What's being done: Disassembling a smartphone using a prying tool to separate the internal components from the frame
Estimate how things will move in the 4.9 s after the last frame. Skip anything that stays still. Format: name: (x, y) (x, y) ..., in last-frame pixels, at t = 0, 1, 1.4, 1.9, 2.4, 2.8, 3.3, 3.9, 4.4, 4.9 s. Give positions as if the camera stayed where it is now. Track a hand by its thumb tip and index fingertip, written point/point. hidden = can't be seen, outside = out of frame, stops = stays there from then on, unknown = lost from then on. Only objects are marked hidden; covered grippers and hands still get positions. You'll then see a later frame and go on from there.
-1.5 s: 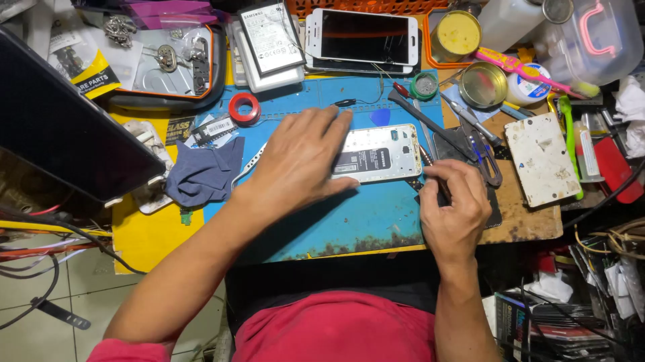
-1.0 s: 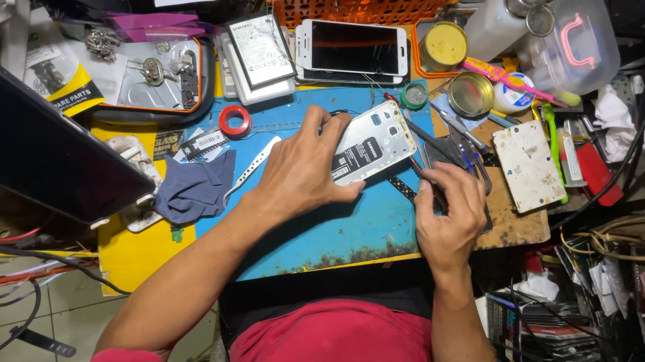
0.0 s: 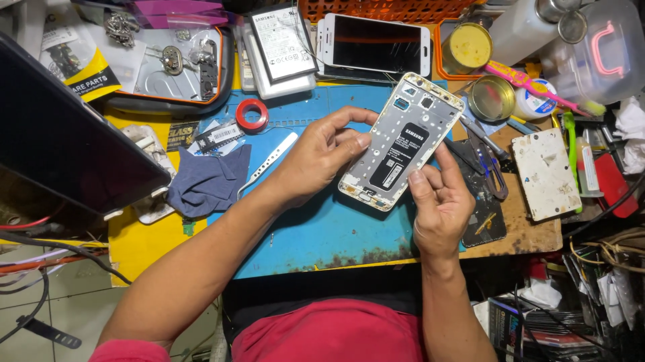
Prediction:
opened Samsung smartphone with gold frame: (401, 144) (399, 128) (396, 130) (396, 131) (393, 130) (383, 133) (381, 134) (371, 128) (359, 114) (367, 124)
metal precision screwdriver: hidden hidden hidden hidden hidden hidden (365, 229) (319, 231) (454, 157) (429, 161)
left hand: (369, 140)/(382, 120) (364, 130)/(374, 110) (360, 129)/(370, 108) (360, 128)/(371, 108) (421, 135)/(386, 85) (401, 129)/(382, 97) (403, 134)/(379, 98) (390, 127)/(365, 90) (375, 112)/(352, 75) (386, 124)/(363, 83)
right hand: (415, 176)/(434, 142) (411, 172)/(433, 138) (409, 179)/(428, 144) (411, 179)/(431, 147) (396, 196)/(415, 167) (395, 206)/(398, 182) (396, 206)/(398, 184) (298, 261)/(309, 236) (432, 169)/(433, 153) (392, 134)/(394, 115)

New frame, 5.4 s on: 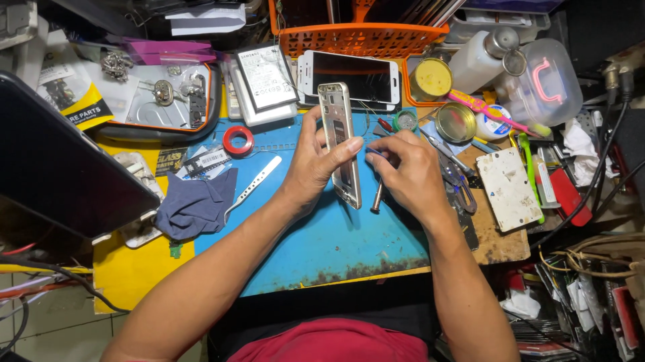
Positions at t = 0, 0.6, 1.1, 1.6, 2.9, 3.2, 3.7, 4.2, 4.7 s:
opened Samsung smartphone with gold frame: (341, 144) (336, 145) (333, 144) (337, 146) (332, 147) (328, 148) (331, 150) (329, 150) (334, 152)
blue plastic prying pick: (371, 152) (376, 207) (375, 205) (381, 204) (379, 199) (375, 193) (372, 187) (364, 176) (372, 181)
left hand: (359, 143)/(333, 109) (360, 149)/(320, 112) (359, 148)/(314, 114) (367, 154)/(316, 113) (337, 120)/(310, 99) (341, 123)/(309, 104) (356, 134)/(320, 113) (356, 136)/(319, 114) (363, 149)/(324, 117)
right hand: (369, 155)/(371, 145) (371, 211)/(382, 207) (374, 207)/(384, 206) (379, 202)/(388, 202) (373, 196)/(380, 191) (371, 190)/(375, 185) (370, 181)/(373, 177) (365, 170)/(369, 166) (370, 177)/(375, 173)

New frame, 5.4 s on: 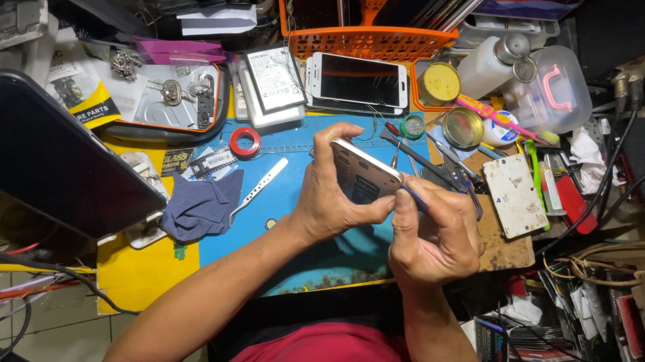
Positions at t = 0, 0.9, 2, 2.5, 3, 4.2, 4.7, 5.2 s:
opened Samsung smartphone with gold frame: (365, 176) (368, 181) (371, 179) (364, 180) (368, 178) (371, 183) (376, 194) (369, 195)
blue plastic prying pick: (415, 197) (418, 181) (424, 197) (417, 188) (422, 194) (427, 195) (432, 213) (424, 209)
left hand: (396, 200)/(353, 125) (397, 204)/(355, 145) (398, 203)/(355, 146) (397, 193)/(345, 146) (396, 201)/(353, 146) (398, 209)/(356, 148) (411, 212)/(376, 160) (403, 210)/(385, 157)
right hand: (400, 188)/(413, 186) (405, 172)/(417, 167) (415, 194)/(422, 186) (407, 184)/(413, 177) (412, 191)/(415, 183) (415, 190)/(422, 181) (425, 209)/(426, 202) (417, 206)/(417, 197)

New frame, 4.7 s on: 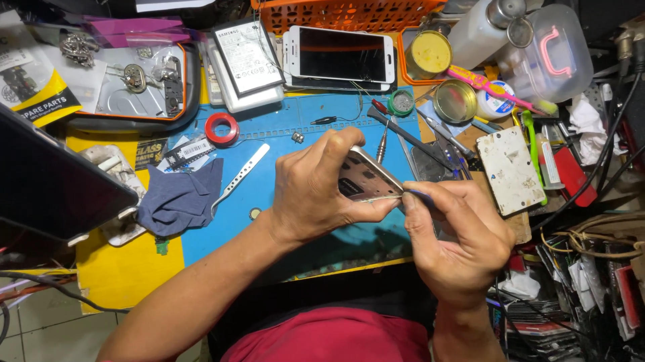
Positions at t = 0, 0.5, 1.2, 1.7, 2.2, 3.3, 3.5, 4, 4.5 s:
opened Samsung smartphone with gold frame: (361, 178) (354, 179) (351, 180) (339, 183) (338, 186) (342, 202) (343, 201) (336, 199) (337, 206)
blue plastic prying pick: (419, 196) (412, 192) (408, 190) (408, 178) (406, 173) (416, 196) (416, 193) (397, 195) (394, 202)
left hand: (399, 195)/(359, 141) (391, 193)/(368, 138) (386, 193)/(370, 138) (386, 206)/(389, 142) (383, 201)/(376, 156) (371, 240)/(391, 175) (372, 232)/(394, 177) (356, 234)/(384, 182) (322, 198)/(301, 172)
right hand: (411, 192)/(412, 184) (404, 189)/(404, 179) (400, 186)/(405, 175) (402, 170)/(405, 162) (400, 166)/(402, 158) (410, 194)/(409, 186) (409, 192)/(410, 186) (398, 197)/(394, 189) (395, 205)/(394, 199)

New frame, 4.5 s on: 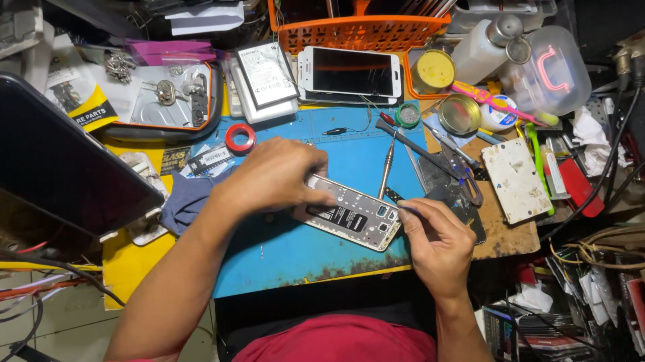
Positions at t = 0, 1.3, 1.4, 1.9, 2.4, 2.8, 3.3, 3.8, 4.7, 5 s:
opened Samsung smartphone with gold frame: (348, 212) (357, 198) (356, 200) (353, 200) (355, 200) (355, 199) (352, 201) (353, 200) (365, 205) (359, 202)
blue plastic prying pick: (402, 208) (404, 206) (398, 203) (392, 198) (399, 202) (399, 202) (386, 194) (385, 189) (410, 199) (407, 193)
left hand: (333, 204)/(314, 179) (364, 186)/(358, 172) (366, 188)/(360, 173) (363, 189)/(357, 172) (364, 191)/(356, 172) (364, 190)/(355, 170) (366, 193)/(356, 173) (365, 193)/(357, 171) (387, 198)/(377, 203) (383, 193)/(380, 191)
right hand: (403, 211)/(403, 205) (399, 206)/(401, 199) (395, 202)/(394, 195) (389, 197)/(389, 190) (392, 201)/(393, 194) (393, 199)/(395, 194) (381, 192)/(382, 184) (378, 185)/(379, 178) (400, 194)/(403, 188) (399, 187)/(401, 183)

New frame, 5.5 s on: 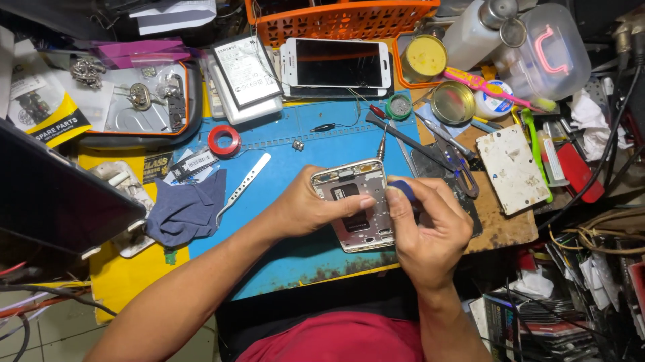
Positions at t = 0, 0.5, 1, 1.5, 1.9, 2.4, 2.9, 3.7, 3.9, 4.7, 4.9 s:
opened Samsung smartphone with gold frame: (356, 207) (356, 209) (358, 211) (350, 204) (351, 199) (353, 208) (355, 212) (349, 209) (338, 202) (325, 182) (325, 183)
blue plastic prying pick: (401, 190) (401, 188) (402, 193) (394, 196) (401, 211) (399, 194) (404, 192) (396, 182) (387, 170) (366, 194) (363, 206)
left hand: (374, 203)/(370, 202) (371, 207)/(360, 212) (368, 211)/(365, 212) (368, 200)/(362, 204) (367, 198)/(370, 188) (365, 215)/(365, 208) (369, 218)/(373, 206) (367, 209)/(368, 201) (361, 181)/(361, 170) (342, 155)/(319, 108) (342, 161)/(314, 103)
right hand: (393, 184)/(393, 179) (391, 182)/(392, 178) (394, 187)/(394, 181) (389, 191)/(387, 181) (395, 207)/(393, 198) (389, 189)/(391, 181) (393, 187)/(397, 182) (383, 180)/(386, 172) (387, 170)/(378, 158) (359, 190)/(365, 189) (355, 202)/(360, 200)

